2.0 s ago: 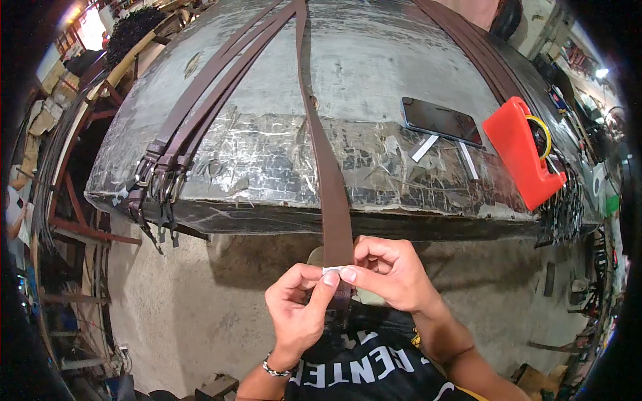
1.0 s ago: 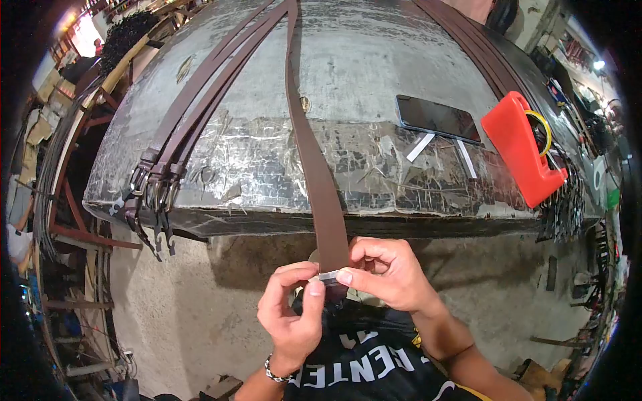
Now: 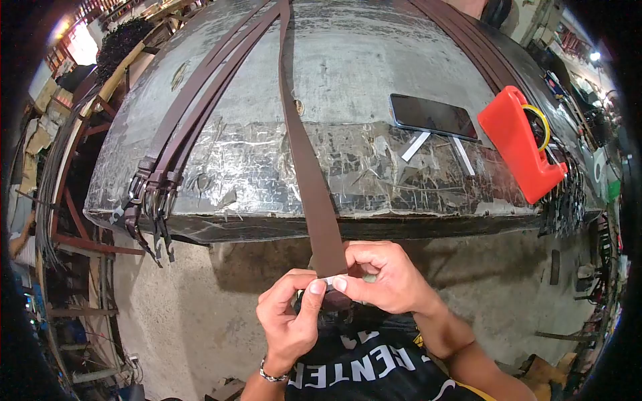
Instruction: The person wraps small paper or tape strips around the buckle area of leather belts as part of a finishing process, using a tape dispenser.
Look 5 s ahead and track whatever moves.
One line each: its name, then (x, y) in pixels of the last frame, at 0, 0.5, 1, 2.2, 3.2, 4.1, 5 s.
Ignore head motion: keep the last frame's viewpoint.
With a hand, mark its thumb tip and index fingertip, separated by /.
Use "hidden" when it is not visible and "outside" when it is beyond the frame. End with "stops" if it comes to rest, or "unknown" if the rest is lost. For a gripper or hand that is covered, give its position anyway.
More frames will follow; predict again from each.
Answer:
white and black paper label strip: (330, 282) (329, 283) (330, 284) (329, 283) (328, 287) (332, 294) (332, 299)
right hand: (334, 285)/(343, 281) (333, 285)/(337, 283) (338, 285)/(334, 282) (345, 280)/(347, 280) (334, 276)/(322, 272) (343, 294)/(356, 290) (345, 294)/(345, 297)

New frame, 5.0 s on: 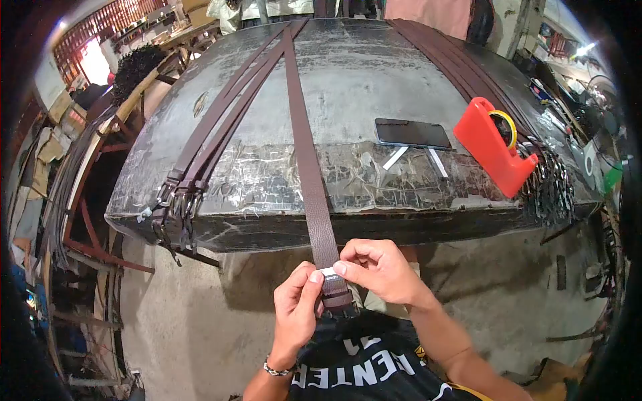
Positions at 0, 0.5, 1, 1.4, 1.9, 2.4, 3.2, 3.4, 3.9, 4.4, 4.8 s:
brown leather belt: (305, 150) (314, 134) (447, 94) (560, 72) hidden (600, 95) (602, 106) (595, 102) (556, 129) (558, 126) (554, 118)
white and black paper label strip: (329, 273) (347, 264) (487, 266) (548, 304) (584, 318) (588, 313) (585, 308) (591, 269) (598, 249) (593, 209) (602, 217)
left hand: (318, 272)/(324, 291) (331, 265)/(338, 248) (397, 44)/(408, 49) unknown
right hand: (339, 265)/(339, 272) (358, 274)/(350, 253) (495, 273)/(486, 272) (549, 311)/(548, 301) (584, 320)/(588, 310) (584, 317)/(590, 314) (581, 313)/(587, 310) (586, 274)/(591, 269) (596, 256)/(598, 253) (592, 214)/(593, 213) (600, 223)/(600, 220)

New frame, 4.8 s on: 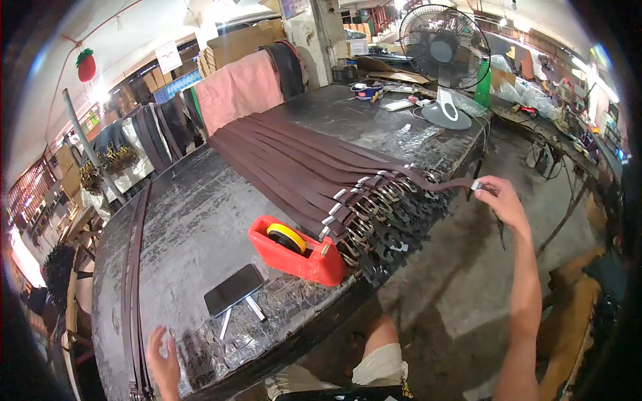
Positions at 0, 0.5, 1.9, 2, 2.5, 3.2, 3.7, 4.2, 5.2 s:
brown leather belt: (346, 152) (344, 155) (335, 150) (332, 150) (319, 146) (318, 149) (323, 149) (277, 168) (277, 168)
white and black paper label strip: (475, 184) (439, 174) (451, 161) (443, 166) (408, 161) (379, 161) (391, 170) (382, 171) hidden
left hand: (170, 342)/(162, 330) (177, 357)/(171, 354) (177, 356)/(172, 353) (177, 356)/(172, 353) (177, 356)/(173, 354) (175, 357)/(172, 356) (180, 353)/(176, 351) (182, 355)/(177, 351) (178, 361)/(176, 359)
right hand: (477, 193)/(476, 188) (440, 182)/(440, 178) (452, 165)/(451, 168) (444, 170)/(444, 173) (409, 166)/(413, 162) (378, 165)/(387, 160) (394, 173)/(397, 163) (419, 187)/(423, 179) (431, 183)/(430, 178)

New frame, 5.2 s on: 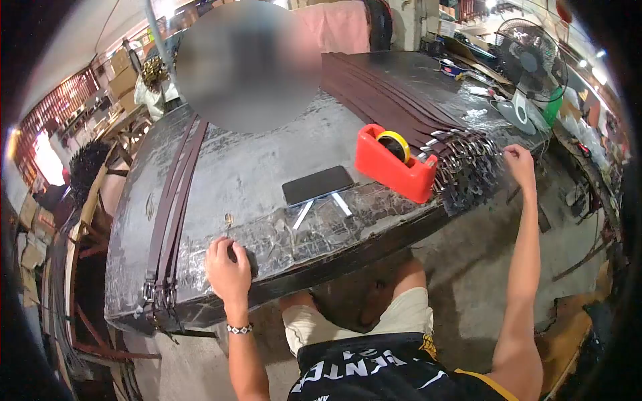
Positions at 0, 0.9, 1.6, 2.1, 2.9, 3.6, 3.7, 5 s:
brown leather belt: (183, 195) (183, 195) (183, 195) (183, 195) (190, 179) (233, 165) (233, 160) (235, 143)
white and black paper label strip: (302, 215) (302, 215) (300, 230) (306, 232) (300, 234) (349, 312) hidden hidden
left hand: (234, 245)/(231, 243) (258, 235)/(251, 231) (300, 240)/(287, 241) (273, 257)/(254, 250) (188, 254)/(174, 264) (243, 243)/(228, 236) (240, 243)/(225, 232) (248, 235)/(228, 222)
right hand: (507, 152)/(507, 149) (373, 189)/(367, 194) (374, 191)/(368, 195) (299, 235)/(299, 239) (300, 240)/(298, 235) (348, 319)/(351, 321) (353, 319)/(357, 321) (335, 290)/(339, 294)

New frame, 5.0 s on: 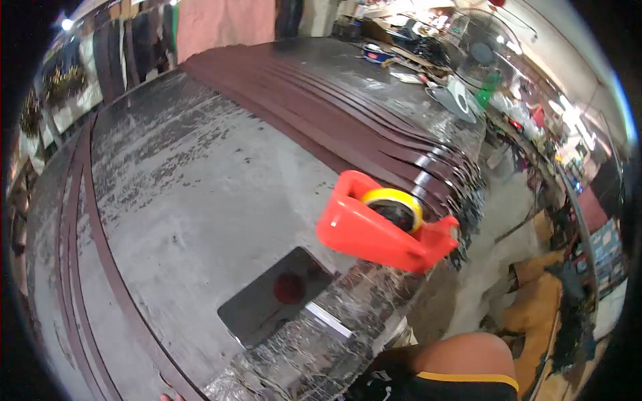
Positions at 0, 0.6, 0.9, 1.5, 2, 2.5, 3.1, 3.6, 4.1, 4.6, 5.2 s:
brown leather belt: (108, 266) (132, 311) (140, 322) (173, 352) (176, 356) (177, 358) (186, 362) (190, 368) stops
white and black paper label strip: hidden (327, 360) outside outside outside outside outside stops
right hand: (317, 364)/(322, 364) (329, 366)/(324, 361) (360, 400)/(351, 397) outside outside outside outside outside outside outside outside

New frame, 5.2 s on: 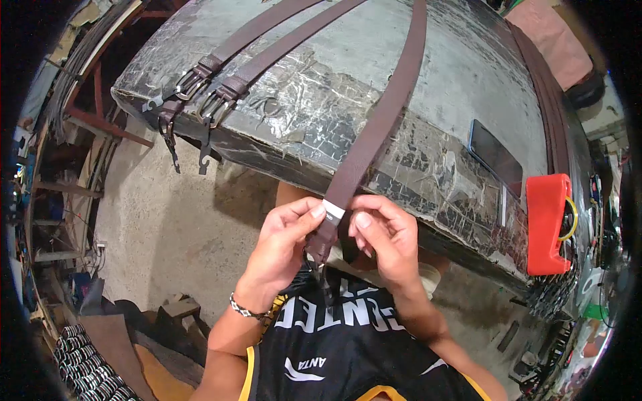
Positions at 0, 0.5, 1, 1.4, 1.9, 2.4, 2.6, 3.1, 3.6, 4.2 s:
brown leather belt: (391, 105) (383, 106) (391, 109) (390, 109) (366, 112) (359, 111) (353, 114) (364, 113) stops
white and black paper label strip: (333, 212) (341, 227) (337, 226) (338, 227) (324, 215) (332, 239) (336, 241) (341, 238) stops
left hand: (321, 209)/(335, 215) (331, 218)/(352, 226) (326, 222)/(331, 224) (324, 224)/(330, 226) (313, 211)/(335, 224) (323, 232)/(346, 245) (332, 232)/(355, 252) (339, 243)/(355, 247) (344, 240)/(352, 239) (346, 244)/(346, 246)
right hand: (358, 219)/(349, 206) (351, 225)/(338, 216) (348, 234)/(348, 233) (350, 235)/(352, 238) (347, 236)/(345, 215) (348, 239)/(340, 224) (349, 237)/(350, 237) (356, 235)/(361, 236) (362, 234)/(372, 221) (360, 244)/(367, 235)

